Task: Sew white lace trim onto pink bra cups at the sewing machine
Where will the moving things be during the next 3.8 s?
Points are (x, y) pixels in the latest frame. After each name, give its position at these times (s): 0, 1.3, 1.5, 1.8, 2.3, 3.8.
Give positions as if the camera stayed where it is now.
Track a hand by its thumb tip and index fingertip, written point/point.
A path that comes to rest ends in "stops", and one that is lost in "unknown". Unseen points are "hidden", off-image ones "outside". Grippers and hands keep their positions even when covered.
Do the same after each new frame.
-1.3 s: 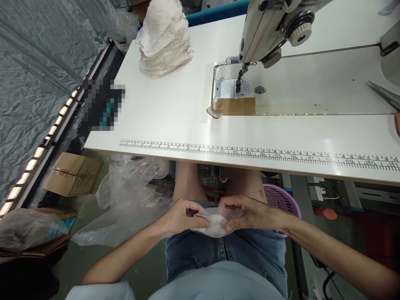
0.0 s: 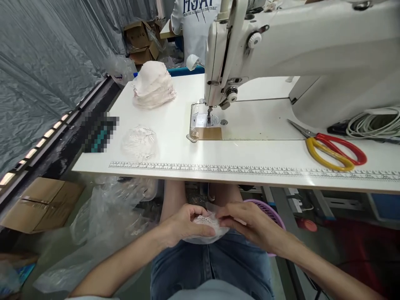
sheer white lace cup piece: (206, 228) (220, 226) (221, 225) (222, 221) (225, 229) (221, 218)
left hand: (219, 235)/(212, 224) (239, 229)/(228, 233) (239, 222)/(229, 229) (238, 220)/(228, 227) (231, 227)/(228, 234) (219, 230)/(227, 225)
right hand: (222, 221)/(215, 220) (254, 234)/(249, 246) (263, 225)/(255, 234) (238, 227)/(239, 230) (248, 233)/(241, 243) (240, 225)/(235, 228)

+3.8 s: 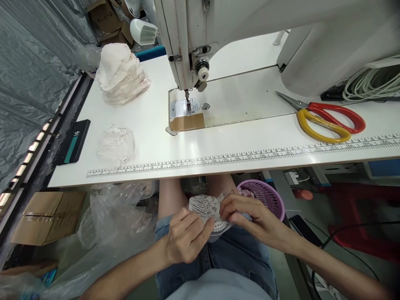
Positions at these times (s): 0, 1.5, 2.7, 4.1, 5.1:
sheer white lace cup piece: (208, 214) (206, 232) (212, 242) (184, 164) (178, 121)
left hand: (207, 227)/(215, 221) (212, 229)/(205, 230) (212, 243)/(209, 242) (186, 138)/(178, 141) (173, 108)/(180, 111)
right hand: (227, 220)/(224, 223) (216, 236)/(218, 235) (214, 239)/(220, 243) (209, 140)/(198, 152) (197, 112)/(190, 116)

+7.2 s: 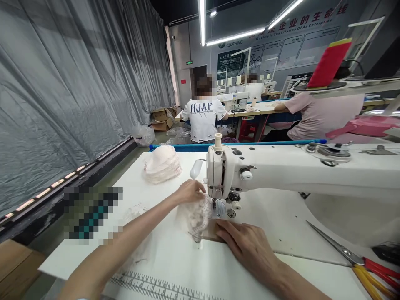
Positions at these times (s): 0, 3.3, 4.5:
sheer white lace cup piece: (196, 217) outside outside
left hand: (203, 198)/(202, 200) outside outside

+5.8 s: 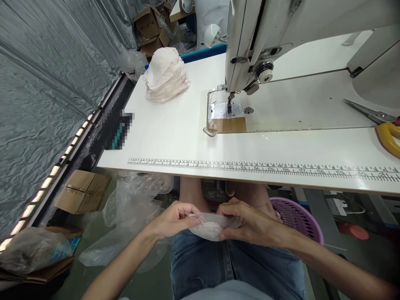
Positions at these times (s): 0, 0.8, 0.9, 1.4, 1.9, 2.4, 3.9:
sheer white lace cup piece: (212, 227) (216, 235) (217, 233) (216, 231) (219, 232) (221, 233) (230, 228)
left hand: (202, 219)/(205, 223) (210, 236)/(213, 233) (210, 235)/(212, 232) (208, 234)/(211, 231) (211, 234)/(213, 232) (217, 236)/(218, 232) (224, 231)/(223, 226)
right hand: (218, 234)/(224, 231) (232, 239)/(229, 240) (233, 243)/(229, 239) (228, 242)/(231, 238) (235, 240)/(234, 239) (233, 239)/(233, 239) (230, 233)/(236, 236)

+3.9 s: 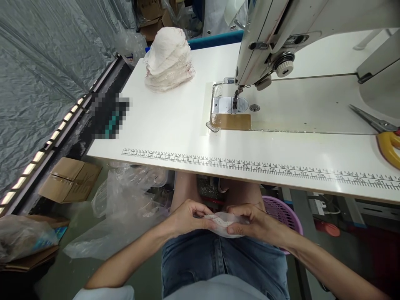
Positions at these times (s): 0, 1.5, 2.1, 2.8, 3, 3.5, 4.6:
sheer white lace cup piece: (226, 225) (229, 229) (230, 231) (234, 234) (234, 235) (236, 233) (224, 232)
left hand: (221, 228)/(218, 223) (227, 227)/(226, 228) (230, 224)/(227, 228) (234, 229)/(231, 231) (235, 233)/(230, 233) (238, 228)/(232, 229) (229, 229)/(226, 227)
right hand: (227, 230)/(231, 233) (226, 227)/(234, 233) (228, 225)/(235, 231) (234, 226)/(239, 233) (236, 227)/(240, 235) (240, 224)/(243, 232) unknown

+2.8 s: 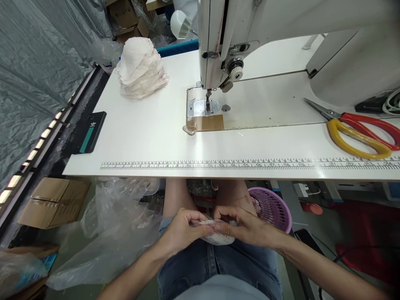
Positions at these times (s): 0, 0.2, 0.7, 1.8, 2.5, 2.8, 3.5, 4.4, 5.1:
sheer white lace cup piece: (217, 232) (217, 234) (219, 232) (208, 232) (209, 235) (209, 237) stops
red and yellow scissors: (351, 129) (351, 129) (351, 129) hidden (255, 240) (241, 241) (241, 240) (237, 240) (243, 243)
left hand: (217, 228)/(216, 230) (219, 232)/(216, 232) (220, 226)/(217, 228) (211, 229)/(210, 227) (209, 237)/(211, 232) (210, 237)/(211, 233) (212, 238)/(212, 234) (213, 238)/(208, 236) (215, 239)/(209, 236)

